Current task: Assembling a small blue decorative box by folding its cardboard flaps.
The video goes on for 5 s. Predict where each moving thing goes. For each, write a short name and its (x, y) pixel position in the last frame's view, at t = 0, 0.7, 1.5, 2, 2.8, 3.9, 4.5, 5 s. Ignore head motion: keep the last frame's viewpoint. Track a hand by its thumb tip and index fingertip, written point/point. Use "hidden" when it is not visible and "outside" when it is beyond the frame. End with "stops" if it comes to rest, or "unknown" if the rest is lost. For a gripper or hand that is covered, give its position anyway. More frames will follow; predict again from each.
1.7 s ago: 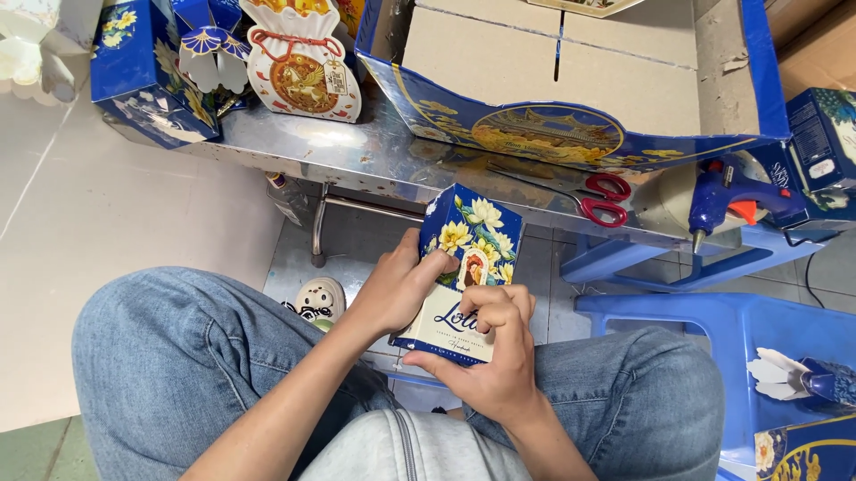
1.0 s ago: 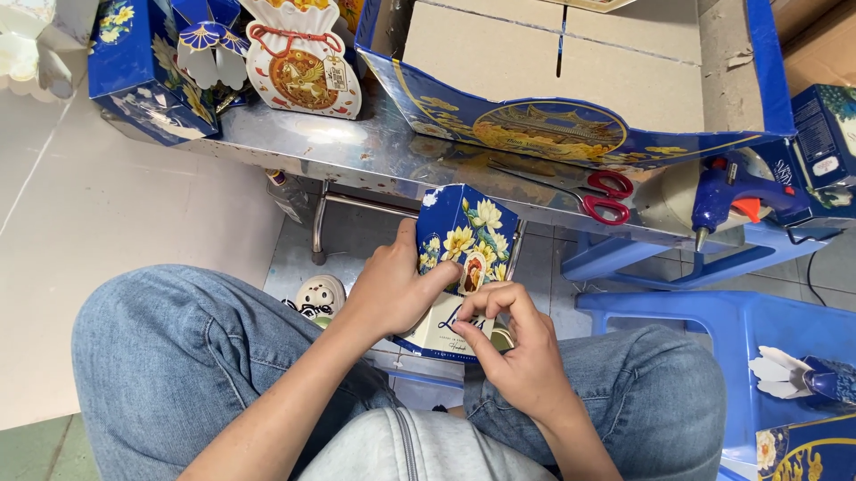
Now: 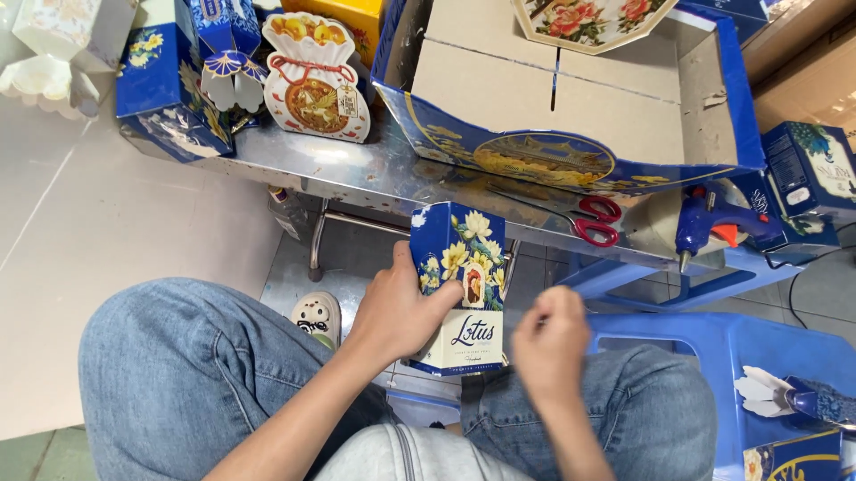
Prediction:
blue and cream Lotus box with yellow flowers: (459, 287) (469, 277) (475, 280) (478, 291) (481, 296) (487, 300) (478, 286) (489, 304)
left hand: (455, 285)/(423, 267) (456, 277)/(437, 240) (467, 283)/(447, 238) (467, 289)/(452, 247) (473, 301)/(451, 252) (483, 309)/(456, 259) (450, 281)/(453, 245) (477, 305)/(461, 263)
right hand: (545, 318)/(538, 320) (526, 309)/(547, 322) (475, 326)/(503, 277) (494, 311)/(508, 275) (493, 319)/(506, 282) (498, 324)/(503, 285) (555, 298)/(559, 290) (556, 298)/(549, 264)

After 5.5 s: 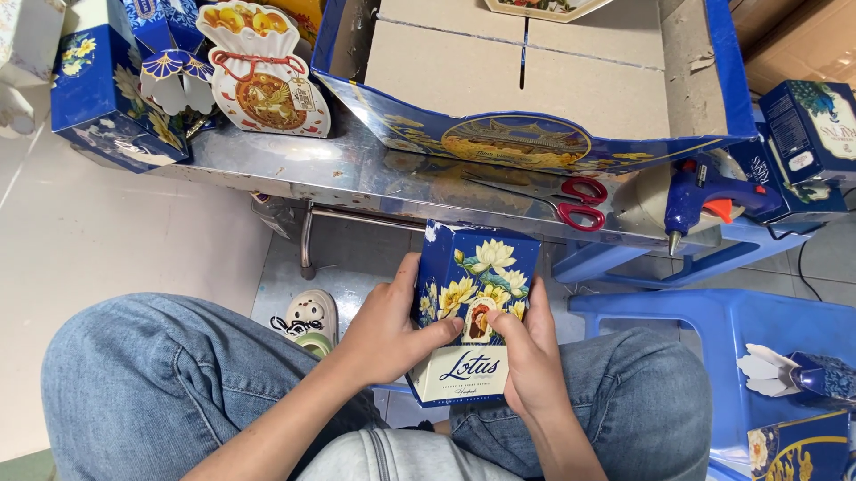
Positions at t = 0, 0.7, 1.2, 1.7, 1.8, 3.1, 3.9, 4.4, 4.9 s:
blue and cream Lotus box with yellow flowers: (472, 313) (468, 321) (467, 313) (468, 313) (469, 315) (454, 288) (439, 275) (350, 230) (364, 243)
left hand: (462, 323)/(439, 269) (456, 323)/(440, 278) (454, 315)/(437, 269) (460, 318)/(437, 268) (460, 322)/(439, 271) (463, 299)/(416, 242) (428, 276)/(410, 209) (360, 256)/(308, 171) (373, 268)/(311, 195)
right hand: (492, 310)/(508, 262) (490, 339)/(489, 286) (487, 316)/(492, 277) (488, 309)/(495, 268) (489, 312)/(497, 271) (473, 330)/(497, 255) (468, 309)/(502, 253) (393, 267)/(422, 265) (419, 281)/(422, 295)

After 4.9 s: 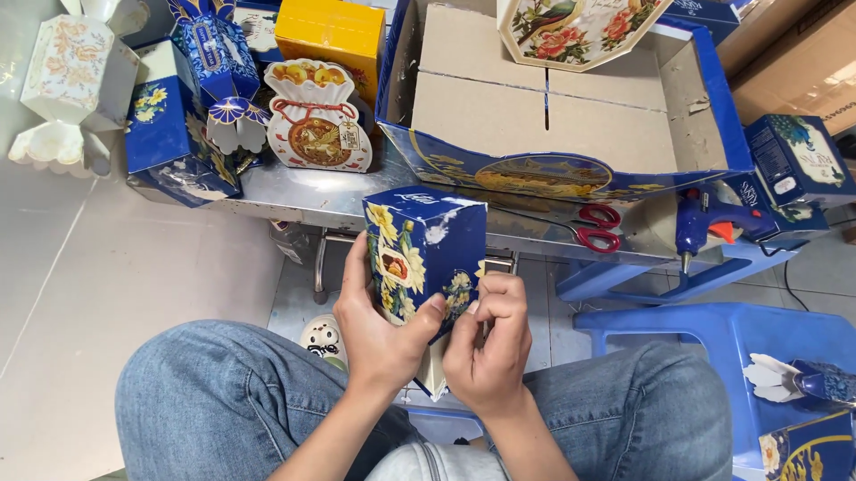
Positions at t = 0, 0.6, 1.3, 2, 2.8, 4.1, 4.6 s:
blue and cream Lotus box with yellow flowers: (427, 274) (434, 276) (427, 270) (425, 266) (413, 268) (394, 262) (390, 258)
left hand: (440, 297)/(372, 231) (444, 301)/(376, 238) (445, 298)/(366, 233) (441, 301)/(362, 238) (419, 304)/(356, 232) (426, 327)/(334, 246) (428, 315)/(320, 249)
right hand: (476, 306)/(483, 320) (470, 303)/(486, 319) (491, 310)/(500, 315) (457, 303)/(481, 331) (464, 309)/(499, 329) (453, 315)/(466, 365) (458, 310)/(467, 362)

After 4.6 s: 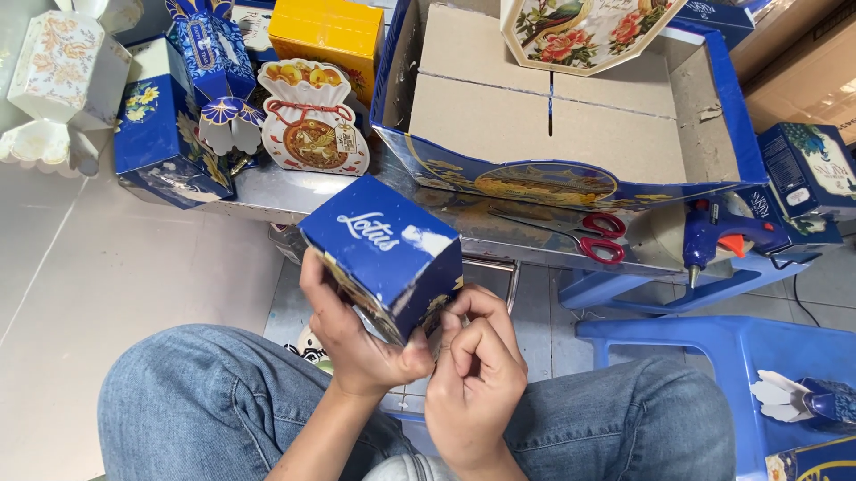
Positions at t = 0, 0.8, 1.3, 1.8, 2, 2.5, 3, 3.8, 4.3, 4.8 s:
blue and cream Lotus box with yellow flowers: (387, 263) (414, 251) (444, 267) (477, 274) (487, 280) (444, 278) (462, 298) (461, 293) (461, 294) (465, 301)
left hand: (425, 324)/(315, 251) (443, 309)/(340, 230) (456, 312)/(386, 223) (480, 331)/(425, 245) (473, 328)/(436, 256) (465, 314)/(404, 226) (472, 326)/(435, 233) (468, 322)/(427, 227) (475, 325)/(428, 231) (477, 334)/(418, 237)
right hand: (456, 319)/(465, 375) (462, 308)/(496, 289) (475, 308)/(509, 321) (501, 327)/(525, 346) (503, 342)/(518, 342) (493, 318)/(532, 337) (523, 308)/(551, 318) (517, 311)/(550, 317) (492, 313)/(496, 296) (486, 314)/(503, 332)

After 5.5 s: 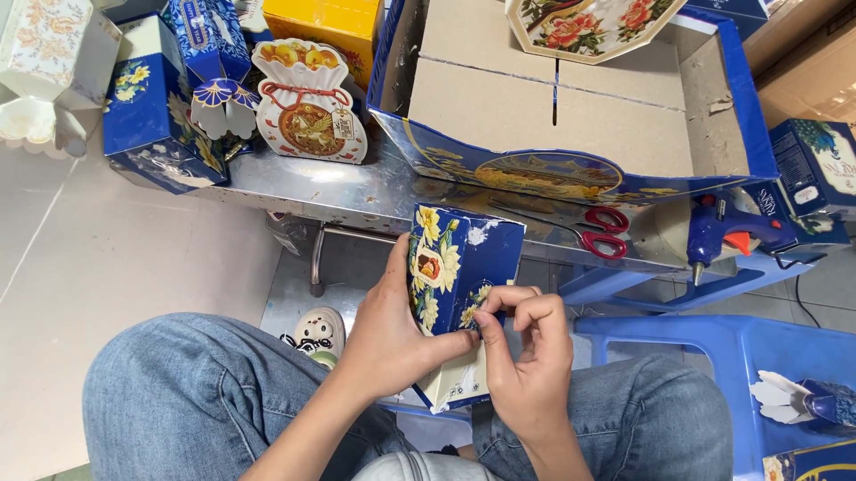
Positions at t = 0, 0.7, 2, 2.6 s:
blue and cream Lotus box with yellow flowers: (463, 298) (465, 305) (445, 277) (441, 284)
left hand: (472, 335)/(423, 235) (475, 333)/(439, 245) (457, 313)/(408, 210) (455, 314)/(398, 221)
right hand: (486, 313)/(516, 332) (495, 315)/(522, 347) (502, 310)/(517, 310) (471, 317)/(479, 296)

